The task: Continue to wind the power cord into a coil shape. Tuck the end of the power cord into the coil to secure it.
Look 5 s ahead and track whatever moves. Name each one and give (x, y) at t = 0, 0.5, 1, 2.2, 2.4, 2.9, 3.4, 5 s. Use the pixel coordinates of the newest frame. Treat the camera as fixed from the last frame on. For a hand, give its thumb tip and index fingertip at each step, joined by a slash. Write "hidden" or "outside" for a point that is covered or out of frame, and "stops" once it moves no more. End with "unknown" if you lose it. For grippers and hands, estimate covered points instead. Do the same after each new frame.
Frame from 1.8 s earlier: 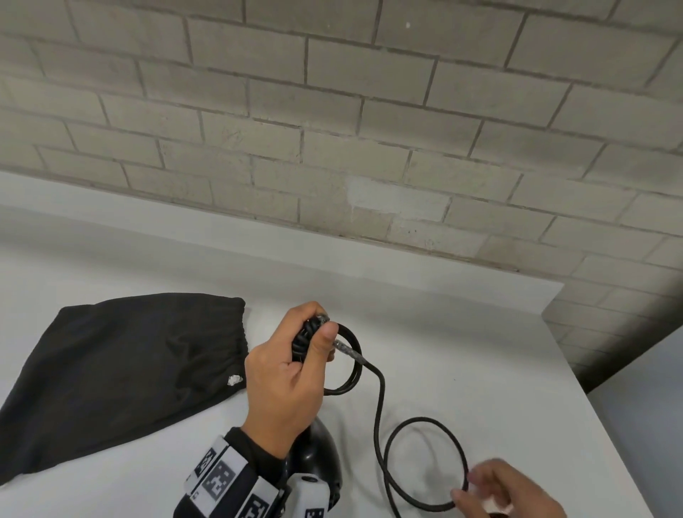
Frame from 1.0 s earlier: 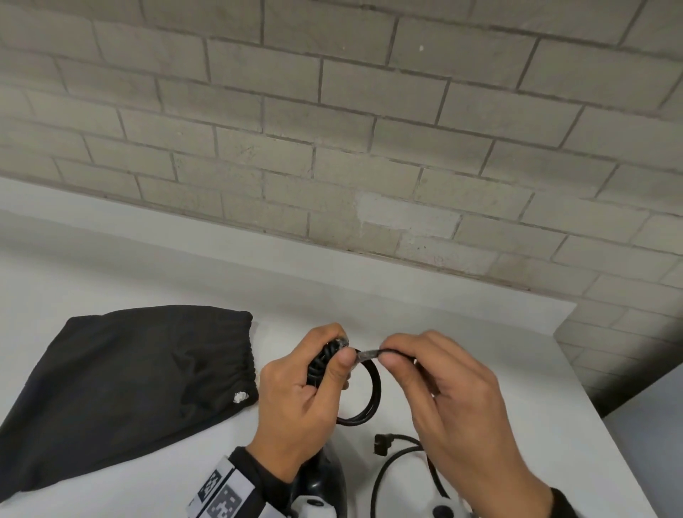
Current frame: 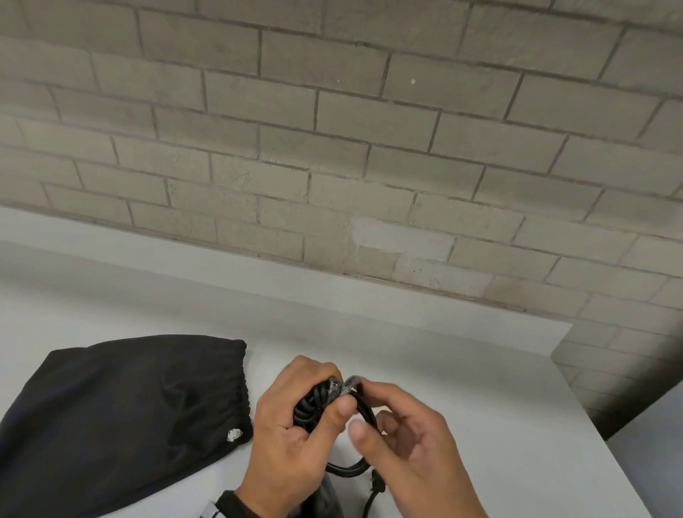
black power cord: (337, 425) (347, 422) (343, 419) (338, 423) (340, 425) (348, 421) (358, 430) (348, 423)
black hair dryer: (323, 502) (325, 492) (321, 496) outside outside outside outside outside
left hand: (351, 394)/(347, 389) (363, 404)/(359, 398) (354, 418)/(358, 381) (340, 394)/(347, 371) (343, 393)/(347, 370) (347, 386)/(349, 365) (354, 393)/(354, 372) (347, 380)/(347, 368)
right hand: (351, 438)/(345, 393) (350, 423)/(341, 423) (356, 423)/(339, 414) (357, 454)/(360, 465) (367, 453)/(353, 450) outside outside (397, 485)/(393, 460)

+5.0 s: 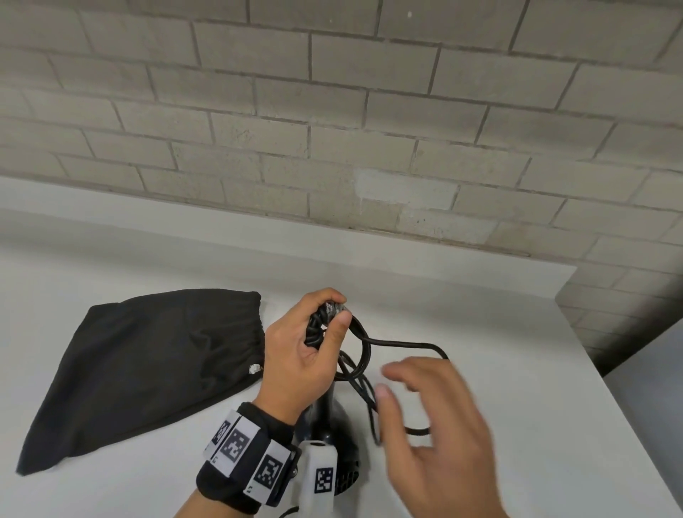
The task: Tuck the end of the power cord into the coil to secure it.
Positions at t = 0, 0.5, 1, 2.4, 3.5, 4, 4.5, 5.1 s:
black power cord: (347, 346) (346, 345) (347, 347) (337, 348) (336, 346) hidden hidden (329, 337)
black hair dryer: (329, 431) (329, 430) (325, 430) (325, 433) (318, 425) hidden hidden (322, 420)
left hand: (344, 311)/(345, 302) (342, 310)/(341, 303) (339, 311)/(340, 305) (331, 311)/(335, 308) (328, 310)/(335, 307) unknown
right hand: (384, 387)/(382, 370) (448, 500)/(440, 484) (380, 480)/(372, 431) (387, 486)/(388, 458) (401, 463)/(393, 458) unknown

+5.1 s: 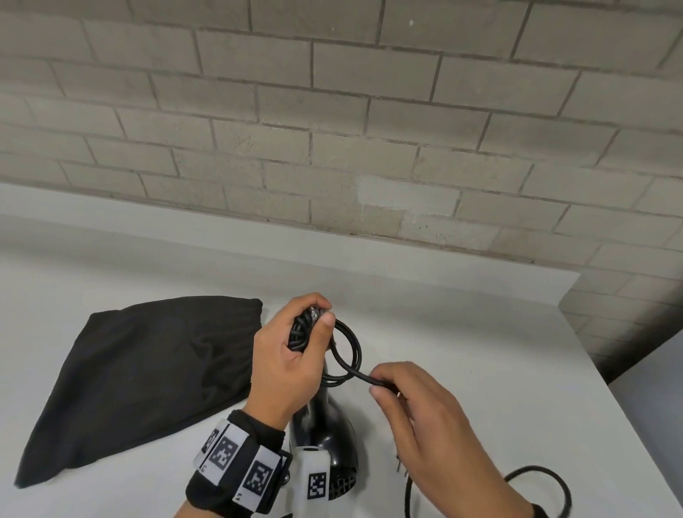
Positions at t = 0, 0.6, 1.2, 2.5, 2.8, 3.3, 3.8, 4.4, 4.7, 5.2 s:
black power cord: (333, 348) (344, 360) (335, 353) (353, 324) (347, 325) (349, 324) (352, 332) (347, 335) (352, 331) (341, 327)
black hair dryer: (326, 434) (326, 438) (326, 439) (335, 439) (336, 436) (339, 433) (340, 435) (332, 432) (333, 430) (327, 426)
left hand: (329, 313)/(332, 309) (368, 349)/(350, 324) (334, 325)/(329, 318) (347, 317)/(343, 298) (340, 316)/(332, 295) (337, 312)/(326, 276) (337, 312)/(331, 295) (329, 307)/(328, 289) (335, 304)/(334, 291) (317, 299)/(316, 290)
right hand: (371, 392)/(361, 391) (364, 299)/(357, 305) (334, 370)/(339, 366) (359, 341)/(363, 329) (353, 334)/(345, 347) (351, 335)/(355, 355) (395, 327)/(386, 366) (407, 403)/(390, 394) (389, 455)/(397, 444) (424, 380)/(420, 381)

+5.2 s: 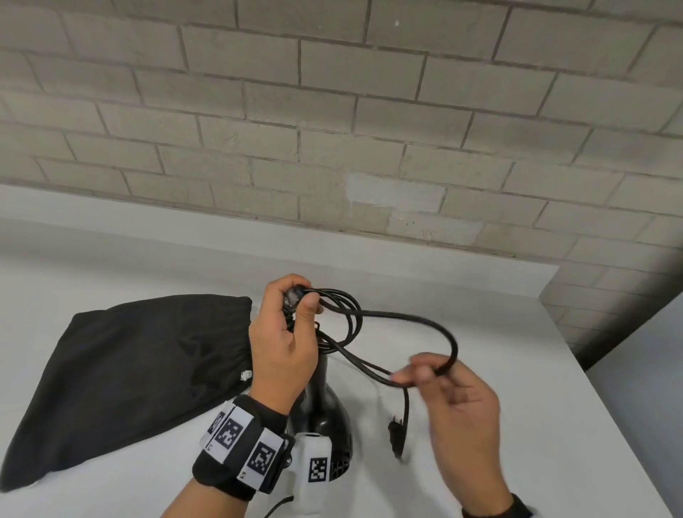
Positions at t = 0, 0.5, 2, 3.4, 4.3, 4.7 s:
black power cord: (333, 319) (322, 318) (335, 320) (347, 333) (352, 340) (358, 333)
black hair dryer: (320, 414) (316, 413) (322, 422) (330, 418) (331, 423) (334, 429)
left hand: (309, 292)/(308, 284) (301, 290)/(298, 284) (323, 293)/(316, 285) (348, 316)/(330, 296) (342, 320)/(333, 298) (348, 315)/(349, 299)
right hand: (413, 368)/(410, 369) (458, 392)/(474, 377) (332, 375)/(322, 381) (386, 321)/(381, 322) (370, 307)/(347, 315) (354, 340)/(354, 338)

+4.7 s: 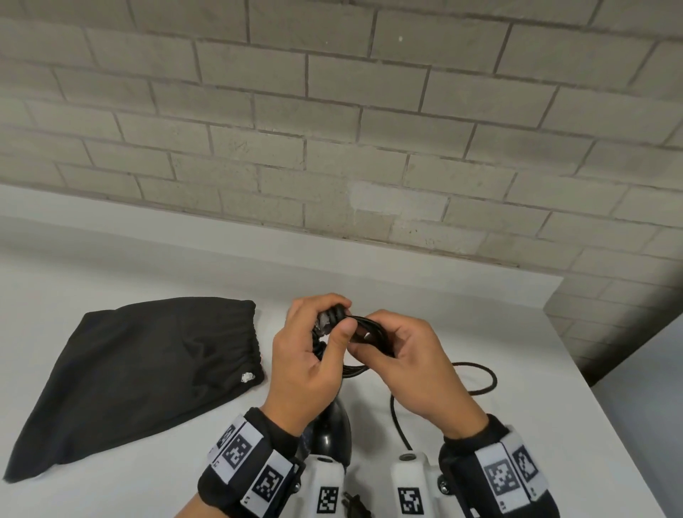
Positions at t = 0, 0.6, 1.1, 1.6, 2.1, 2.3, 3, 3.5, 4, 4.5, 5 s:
black power cord: (354, 336) (345, 328) (339, 326) (332, 323) (339, 330) (340, 331) (346, 334) (343, 333) (320, 330) (343, 343) (332, 334)
black hair dryer: (328, 429) (332, 432) (324, 416) (324, 416) (326, 415) (325, 416) (328, 414) (327, 415) (343, 408) (352, 420) (335, 427)
left hand: (344, 319)/(346, 303) (351, 315)/(342, 296) (333, 299)/(331, 280) (342, 306)/(332, 290) (344, 310)/(326, 291) (346, 310)/(327, 291) (363, 320)/(345, 299) (360, 319)/(343, 298) (331, 312)/(314, 296) (362, 327)/(347, 309) (350, 315)/(330, 300)
right hand: (350, 344)/(350, 341) (351, 336)/(352, 352) (357, 338)/(348, 344) (367, 324)/(345, 314) (399, 322)/(360, 321) (339, 381)/(343, 350) (488, 334)/(487, 324) (360, 369)/(352, 368) (505, 430)/(499, 434) (366, 433)/(368, 418) (451, 324)/(419, 349)

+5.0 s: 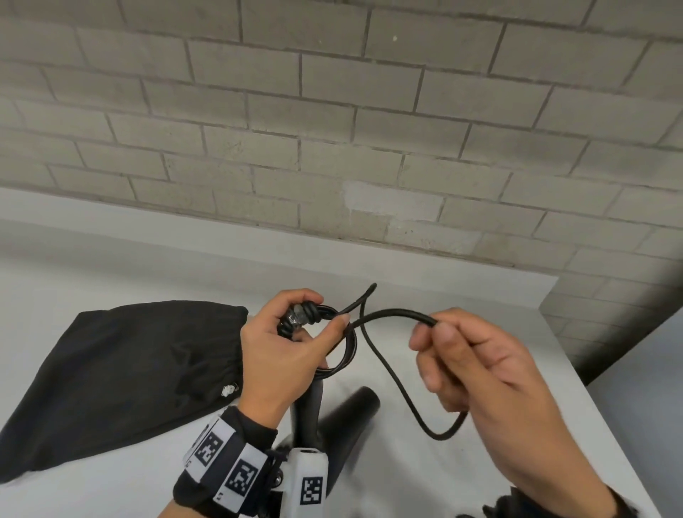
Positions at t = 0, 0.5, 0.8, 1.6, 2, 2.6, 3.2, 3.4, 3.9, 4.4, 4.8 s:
black power cord: (324, 337) (313, 338) (323, 343) (321, 344) (320, 346) (342, 357) (356, 372) (353, 371) (351, 367) (349, 365) (349, 359)
black hair dryer: (329, 431) (322, 431) (321, 440) (325, 434) (326, 434) (331, 440) (334, 449) (336, 445) (332, 443) stops
left hand: (343, 318)/(323, 303) (329, 317)/(309, 300) (342, 322)/(322, 305) (340, 326)/(320, 307) (338, 327)/(323, 307) (364, 338)/(352, 320) (363, 342)/(347, 317) (354, 342)/(335, 337) (345, 330)/(353, 327) (353, 343)/(365, 325) (360, 347)/(359, 326)
right hand: (444, 328)/(412, 353) (421, 516)/outside (341, 403)/(337, 394) (425, 398)/(425, 390) (382, 336)/(382, 292) (420, 347)/(420, 303) (373, 317)/(379, 308) (355, 323)/(352, 334) (341, 380)/(357, 383) (338, 376)/(362, 378) (338, 373)/(353, 367)

